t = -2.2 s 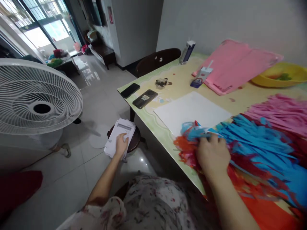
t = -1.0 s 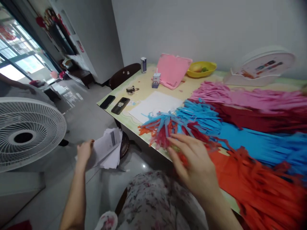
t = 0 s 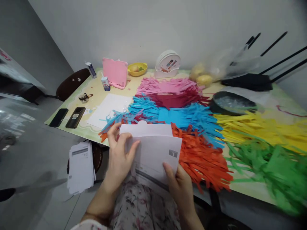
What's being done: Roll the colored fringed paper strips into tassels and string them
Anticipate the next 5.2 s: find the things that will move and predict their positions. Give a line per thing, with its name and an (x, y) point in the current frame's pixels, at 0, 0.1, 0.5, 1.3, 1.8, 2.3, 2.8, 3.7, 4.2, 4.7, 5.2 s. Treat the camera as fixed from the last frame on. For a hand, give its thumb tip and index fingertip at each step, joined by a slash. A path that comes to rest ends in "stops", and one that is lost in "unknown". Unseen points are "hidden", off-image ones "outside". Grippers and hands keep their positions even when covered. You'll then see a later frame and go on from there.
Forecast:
white printed packaging envelope: (151, 158) (152, 157) (154, 158) (159, 153) (166, 169) (169, 175) (171, 156) (156, 152) (162, 140) (165, 158) (167, 159)
left hand: (135, 140)/(131, 137) (135, 139)/(131, 138) (138, 146)/(129, 149) (154, 149)/(156, 135) (152, 172)/(154, 152) (159, 181)/(160, 157) (143, 149)/(144, 149) (133, 126)/(134, 134) (140, 136)/(142, 134) (147, 139)/(140, 134) (146, 137)/(142, 137)
right hand: (165, 164)/(161, 163) (164, 165)/(161, 166) (162, 168)/(158, 166) (164, 150)/(170, 157) (181, 168)/(176, 168) (182, 167)/(178, 171) unknown

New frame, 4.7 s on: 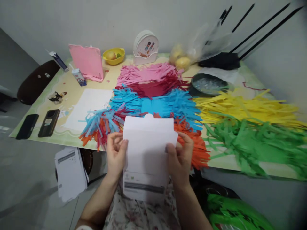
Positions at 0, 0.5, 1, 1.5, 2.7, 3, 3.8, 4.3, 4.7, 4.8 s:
white printed packaging envelope: (147, 157) (149, 158) (148, 160) (148, 162) (136, 178) (137, 182) (140, 182) (128, 170) stops
left hand: (127, 140)/(120, 135) (126, 137)/(123, 139) (128, 140)/(123, 132) (128, 141)/(123, 139) (131, 150)/(132, 150) (133, 153)/(133, 153) (134, 151)/(140, 143) (85, 146)/(91, 137) (53, 115)/(59, 114) (60, 114)/(67, 114)
right hand: (169, 142)/(174, 134) (174, 142)/(176, 145) (172, 143)/(174, 134) (173, 145)/(173, 138) (144, 148)/(142, 153) (143, 149)/(142, 154) (145, 145)/(143, 148) (131, 147)/(134, 149) unknown

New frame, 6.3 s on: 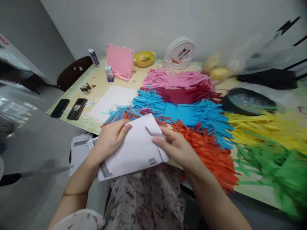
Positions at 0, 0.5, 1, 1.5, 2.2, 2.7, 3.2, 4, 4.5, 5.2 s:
white printed packaging envelope: (132, 148) (133, 151) (101, 166) (96, 148) (97, 149) (92, 149) (98, 155) (76, 126) (89, 117) (88, 119)
multicolored paper tassel bundle: (124, 116) (124, 116) (124, 116) (124, 116) (124, 116) (124, 116) (124, 116) (124, 116) (127, 124) (128, 121)
left hand: (129, 125)/(132, 125) (129, 141)/(129, 135) (98, 151)/(97, 159) (101, 128)/(105, 124) (103, 128)/(107, 127) (65, 130)/(71, 129) (80, 141)/(84, 136) (62, 138)/(68, 129) (82, 133)/(79, 128) (117, 117)/(114, 103)
right hand: (150, 138)/(146, 132) (143, 143)/(144, 148) (109, 155)/(114, 158) (105, 109)/(105, 110) (107, 109)/(104, 108) (90, 111)/(93, 98) (93, 140)/(95, 127) (80, 149)/(77, 138) (111, 115)/(112, 105) (132, 129)/(118, 119)

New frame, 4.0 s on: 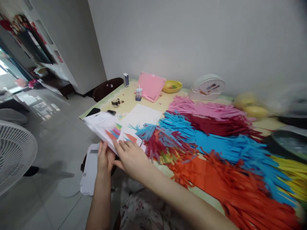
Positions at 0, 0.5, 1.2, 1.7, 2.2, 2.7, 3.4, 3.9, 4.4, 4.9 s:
white printed packaging envelope: (114, 132) (121, 126) (126, 128) (126, 128) (126, 128) (126, 128) (131, 128) (139, 132) stops
multicolored paper tassel bundle: (163, 144) (161, 140) (171, 138) (180, 152) (156, 151) (169, 154) (149, 156) (149, 152) (151, 154) (157, 145)
left hand: (103, 140)/(105, 133) (113, 139)/(109, 134) (162, 133)/(153, 118) (168, 131)/(164, 128) unknown
right hand: (117, 154)/(115, 143) (144, 129)/(146, 120) (168, 148)/(157, 134) (179, 144)/(188, 119) (161, 164)/(154, 146) (168, 154)/(167, 143) (159, 166)/(147, 150) (155, 151)/(148, 143) (151, 155)/(145, 148) (144, 153)/(140, 150)

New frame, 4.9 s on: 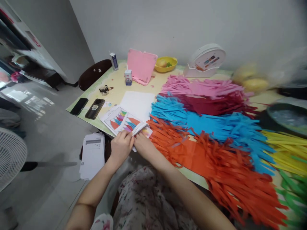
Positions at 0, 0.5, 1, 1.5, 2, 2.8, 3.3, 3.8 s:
white printed packaging envelope: (125, 124) (131, 140) (161, 170) (199, 196) (215, 190) (217, 154) (213, 173) (224, 190)
multicolored paper tassel bundle: (145, 133) hidden hidden hidden hidden (191, 131) (197, 165) (205, 175)
white glossy sticker sheet: (138, 105) (129, 109) (123, 120) stops
left hand: (132, 138)/(133, 135) (126, 131)/(126, 120) (147, 161)/(145, 149) (169, 189)/(170, 167) (182, 185)/(177, 163) (195, 175)/(187, 157) (178, 181)/(175, 171) (175, 197)/(177, 182)
right hand: (134, 141)/(130, 138) (154, 148)/(139, 145) (179, 183)/(163, 172) unknown

